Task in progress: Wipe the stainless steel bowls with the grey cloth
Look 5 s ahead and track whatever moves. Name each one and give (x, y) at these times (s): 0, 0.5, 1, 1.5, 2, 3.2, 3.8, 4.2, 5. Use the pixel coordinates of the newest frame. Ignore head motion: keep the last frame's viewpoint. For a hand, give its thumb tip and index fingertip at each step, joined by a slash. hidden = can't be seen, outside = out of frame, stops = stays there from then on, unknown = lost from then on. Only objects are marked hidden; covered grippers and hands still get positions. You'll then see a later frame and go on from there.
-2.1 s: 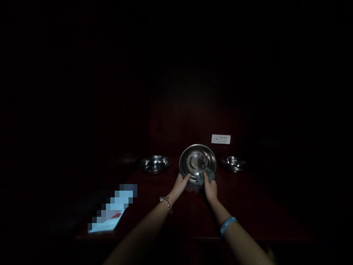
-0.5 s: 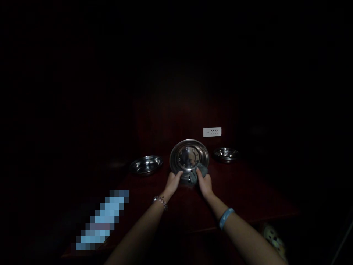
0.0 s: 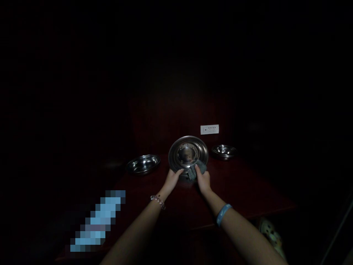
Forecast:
left hand: (183, 168)/(181, 161) (183, 166)/(175, 156) (190, 174)/(191, 169) (177, 166)/(177, 172) (182, 167)/(178, 161) (186, 169)/(186, 163) (183, 170)/(184, 167) (174, 163)/(176, 162) (188, 170)/(181, 160)

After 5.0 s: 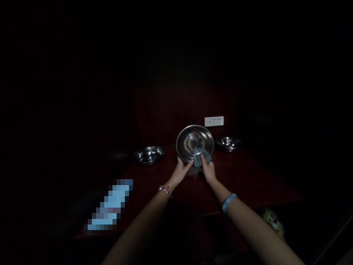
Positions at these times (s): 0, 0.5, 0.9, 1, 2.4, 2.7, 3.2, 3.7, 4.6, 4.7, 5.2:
stainless steel bowl: (195, 145) (190, 147) stops
left hand: (192, 161)/(185, 152) (178, 155)/(179, 151) (180, 154)/(177, 149) (184, 156)/(181, 149) (179, 155)/(181, 154) (179, 155)/(182, 154) (183, 156)/(182, 153) (187, 160)/(186, 155) stops
right hand: (202, 155)/(198, 162) (199, 156)/(198, 168) (200, 157)/(198, 159) (200, 156)/(198, 159) (199, 156)/(197, 160) (199, 156)/(197, 160) (200, 156)/(196, 159) (199, 156)/(196, 160) (198, 157)/(196, 162) (198, 157)/(196, 163) (194, 159)/(196, 163)

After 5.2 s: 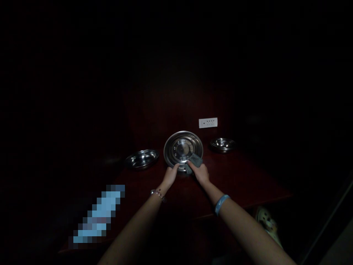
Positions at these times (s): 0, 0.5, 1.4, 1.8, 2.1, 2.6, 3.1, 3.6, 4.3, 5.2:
left hand: (179, 163)/(181, 159) (179, 164)/(180, 160) (180, 164)/(180, 159) (183, 164)/(182, 157) (184, 163)/(183, 157) (184, 163)/(183, 156) (183, 163)/(183, 157) (179, 163)/(180, 159) (179, 161)/(180, 158) (186, 164)/(186, 160)

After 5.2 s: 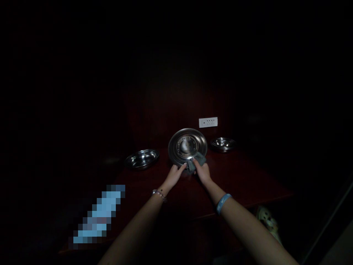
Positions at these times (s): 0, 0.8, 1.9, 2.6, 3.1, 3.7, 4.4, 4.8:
left hand: (186, 164)/(187, 160) (178, 158)/(177, 153) (184, 163)/(185, 159) (177, 157)/(176, 152) (188, 165)/(188, 159) (180, 159)/(178, 154) (172, 157)/(174, 153) (174, 157)/(172, 151)

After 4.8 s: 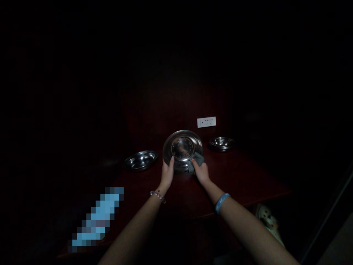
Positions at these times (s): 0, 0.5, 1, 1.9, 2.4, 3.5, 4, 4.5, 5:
stainless steel bowl: (183, 150) (185, 148) (179, 155) (188, 161) (190, 162) (187, 161) stops
grey cloth: (196, 161) (196, 161) (206, 154) (195, 157) (192, 159) (185, 173) (190, 160) (190, 166) (183, 172)
left hand: (173, 157)/(171, 152) (177, 159)/(172, 151) (164, 158)/(166, 155) (175, 158)/(178, 156) (177, 158)/(180, 157) (173, 157)/(176, 158) stops
right hand: (192, 159)/(191, 162) (192, 159)/(191, 166) (202, 156)/(206, 154) (197, 163)/(199, 156) (196, 164)/(194, 154) (189, 170)/(185, 170) (196, 166)/(189, 155) (194, 169)/(190, 165) (188, 174)/(182, 168)

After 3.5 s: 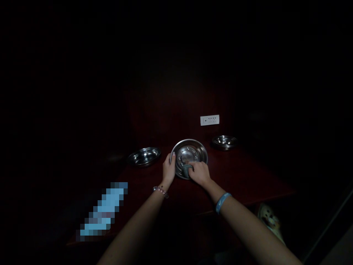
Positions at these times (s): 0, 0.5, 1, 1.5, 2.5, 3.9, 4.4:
stainless steel bowl: (189, 158) (189, 159) (189, 157) (188, 157) (180, 149) (189, 148) (174, 142)
grey cloth: (187, 170) (192, 157) (192, 163) (184, 169) (206, 153) (206, 152) (210, 150)
left hand: (175, 155)/(178, 156) (175, 154)/(178, 155) (176, 155)/(178, 155) (175, 155)/(178, 154) (168, 154)/(167, 150) (185, 168)/(193, 166) (179, 156)/(179, 154)
right hand: (190, 168)/(187, 167) (197, 163)/(191, 152) (196, 167)/(192, 162) (189, 171)/(184, 165) (211, 154)/(205, 152) (202, 153)/(201, 155) (210, 152)/(203, 155)

